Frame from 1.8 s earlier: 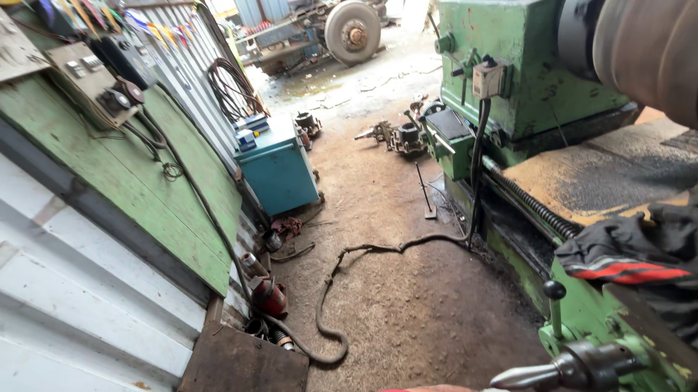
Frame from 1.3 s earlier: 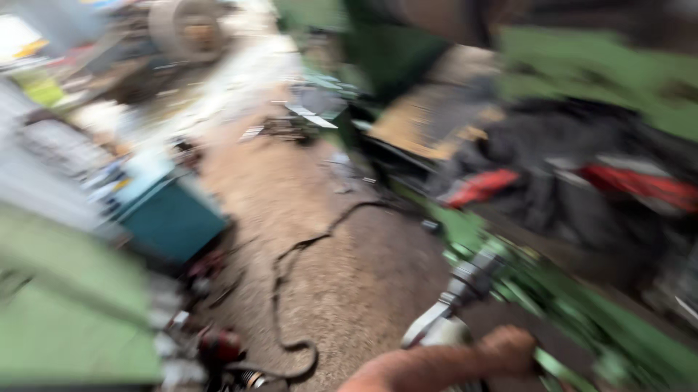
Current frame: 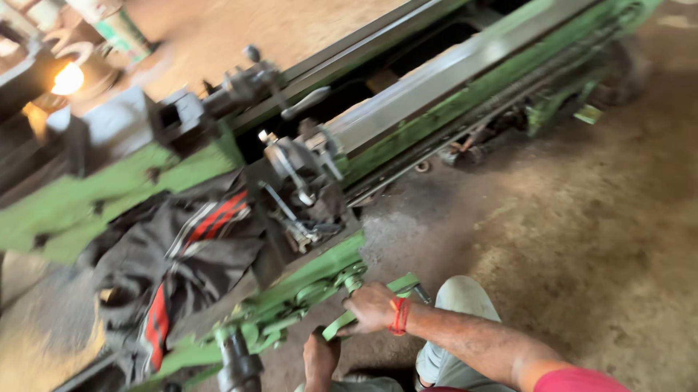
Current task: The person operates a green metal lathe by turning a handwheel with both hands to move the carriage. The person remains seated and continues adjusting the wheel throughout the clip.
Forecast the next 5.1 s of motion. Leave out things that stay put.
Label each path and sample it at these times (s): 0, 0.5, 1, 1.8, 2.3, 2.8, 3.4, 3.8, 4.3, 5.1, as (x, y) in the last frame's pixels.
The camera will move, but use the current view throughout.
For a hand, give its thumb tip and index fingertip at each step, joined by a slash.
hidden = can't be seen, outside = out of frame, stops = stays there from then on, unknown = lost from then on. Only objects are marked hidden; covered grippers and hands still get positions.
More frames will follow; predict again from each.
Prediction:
green lathe handwheel: (371, 306) (366, 306) (375, 303) (381, 293) (381, 295) (381, 296) (373, 303) (373, 308) (381, 298) (380, 304)
left hand: (337, 333)/(329, 330) (336, 329)/(326, 326) (341, 325)/(335, 325) (349, 318)/(343, 316) (350, 318)/(344, 317) (350, 319)/(344, 317) (343, 330)/(334, 326) (342, 333)/(333, 330) (348, 322)/(341, 322) (349, 329)/(342, 329)
right hand: (341, 337)/(358, 310) (337, 337)/(356, 312) (343, 332)/(364, 306) (351, 319)/(365, 297) (350, 320)/(365, 298) (349, 321)/(364, 300) (342, 336)/(360, 311) (339, 341)/(358, 315) (347, 328)/(360, 306) (346, 334)/(362, 310)

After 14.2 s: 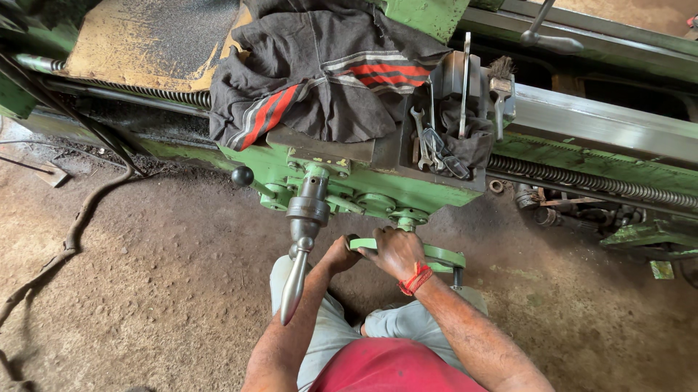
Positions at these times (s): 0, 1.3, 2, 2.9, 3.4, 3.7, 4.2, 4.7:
green lathe handwheel: (407, 254) (388, 250) (405, 251) (396, 244) stops
left hand: (369, 251)/(364, 245) (368, 249)/(367, 244) (368, 239)/(368, 231) (370, 230)/(348, 217) (376, 236)/(357, 225) stops
right hand: (359, 251)/(382, 239) (399, 259)/(410, 246) (401, 243)/(402, 239) (396, 237)/(403, 229) (378, 250)/(399, 235) (377, 245)/(401, 234) stops

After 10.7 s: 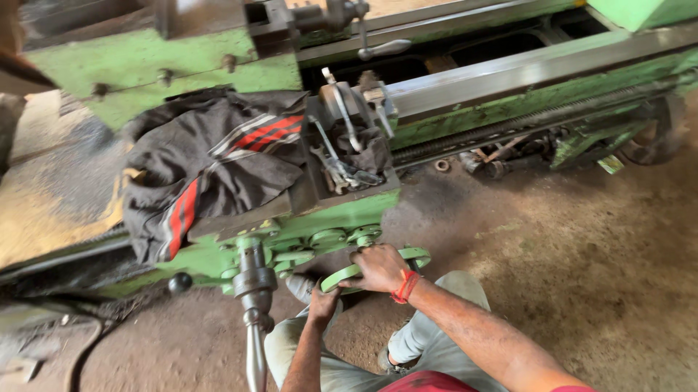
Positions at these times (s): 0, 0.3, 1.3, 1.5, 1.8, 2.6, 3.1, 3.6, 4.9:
left hand: (344, 278)/(335, 269) (348, 277)/(342, 271) (346, 282)/(336, 270) (347, 283)/(339, 270) (348, 282)/(334, 269) (356, 283)/(347, 264) (349, 279)/(341, 272) (351, 277)/(340, 270) (358, 276)/(346, 270)
right hand: (342, 287)/(364, 266) (345, 285)/(362, 263) (343, 289)/(362, 268) (344, 291)/(364, 271) (345, 290)/(365, 268) (360, 281)/(364, 264) (354, 283)/(357, 274) (360, 281)/(369, 261) (366, 274)/(367, 265)

